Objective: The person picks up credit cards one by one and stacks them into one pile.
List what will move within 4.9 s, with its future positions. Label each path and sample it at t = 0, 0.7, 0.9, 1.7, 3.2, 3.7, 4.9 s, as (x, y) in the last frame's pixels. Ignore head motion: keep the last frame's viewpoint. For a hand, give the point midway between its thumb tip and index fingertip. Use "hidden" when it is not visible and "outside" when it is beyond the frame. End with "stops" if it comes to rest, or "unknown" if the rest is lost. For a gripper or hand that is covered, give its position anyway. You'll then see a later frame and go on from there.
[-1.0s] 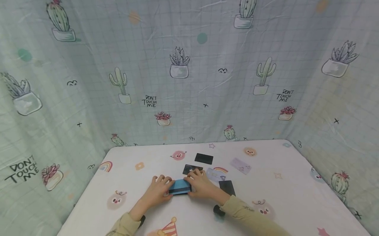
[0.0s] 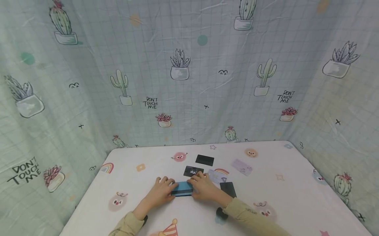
left hand: (175, 191) (175, 192) (175, 192) (175, 192) (177, 182) (183, 176) (190, 172)
right hand: (188, 189) (187, 190) (187, 190) (188, 190) (197, 183) (205, 174) (198, 174)

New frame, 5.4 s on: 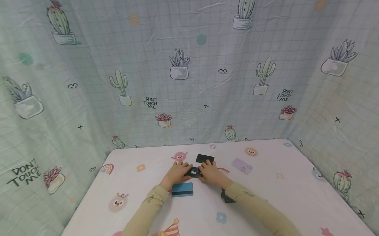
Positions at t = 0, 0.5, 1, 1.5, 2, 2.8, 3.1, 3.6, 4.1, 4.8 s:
black VIP card: (194, 172) (194, 172) (194, 173) (194, 173) (194, 174) (192, 176) (190, 179) (187, 183) (183, 186) (182, 188)
left hand: (191, 172) (191, 173) (191, 174) (191, 174) (190, 175) (188, 177) (186, 179) (182, 184) (178, 188) (176, 189)
right hand: (198, 174) (199, 174) (199, 173) (198, 173) (198, 174) (196, 177) (195, 180) (192, 184) (188, 187) (186, 188)

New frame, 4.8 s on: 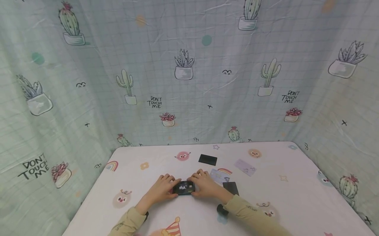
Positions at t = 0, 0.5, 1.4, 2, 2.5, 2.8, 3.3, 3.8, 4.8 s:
left hand: (178, 188) (179, 190) (180, 190) (179, 190) (179, 190) (179, 188) (181, 186) (186, 185) (203, 182)
right hand: (188, 188) (189, 189) (189, 190) (190, 190) (192, 188) (195, 186) (201, 186) (210, 184) (223, 177)

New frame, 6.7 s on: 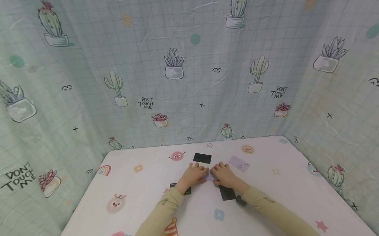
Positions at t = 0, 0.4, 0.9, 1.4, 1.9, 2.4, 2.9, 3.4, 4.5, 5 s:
pale lavender patterned card: (211, 175) (209, 174) (206, 175) (206, 176) (206, 176) (206, 178) (205, 181) (202, 183) (189, 191) (183, 192)
left hand: (206, 175) (203, 175) (200, 175) (201, 175) (201, 177) (200, 178) (199, 180) (194, 184) (182, 191) (177, 192)
right hand: (211, 177) (210, 177) (210, 178) (210, 178) (210, 178) (209, 179) (208, 181) (205, 184) (193, 191) (187, 192)

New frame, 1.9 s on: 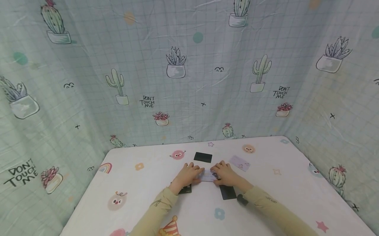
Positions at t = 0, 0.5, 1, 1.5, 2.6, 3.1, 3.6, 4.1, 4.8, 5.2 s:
pale lavender patterned card: (207, 175) (207, 177) (206, 179) (202, 182) (190, 189) (184, 189) (182, 189) stops
left hand: (202, 176) (201, 177) (200, 179) (195, 182) (183, 190) (177, 191) (175, 189) stops
right hand: (211, 177) (210, 178) (209, 181) (205, 183) (193, 190) (187, 191) (185, 190) stops

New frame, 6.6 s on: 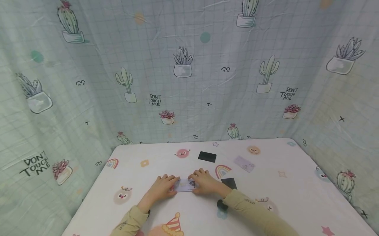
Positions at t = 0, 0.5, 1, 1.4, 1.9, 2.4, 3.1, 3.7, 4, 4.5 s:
left hand: (177, 186) (175, 187) (174, 187) (179, 186) (186, 189) (196, 194) (212, 193) (223, 185) stops
right hand: (189, 186) (194, 187) (200, 188) (208, 188) (218, 187) (225, 188) (230, 190) (228, 192) stops

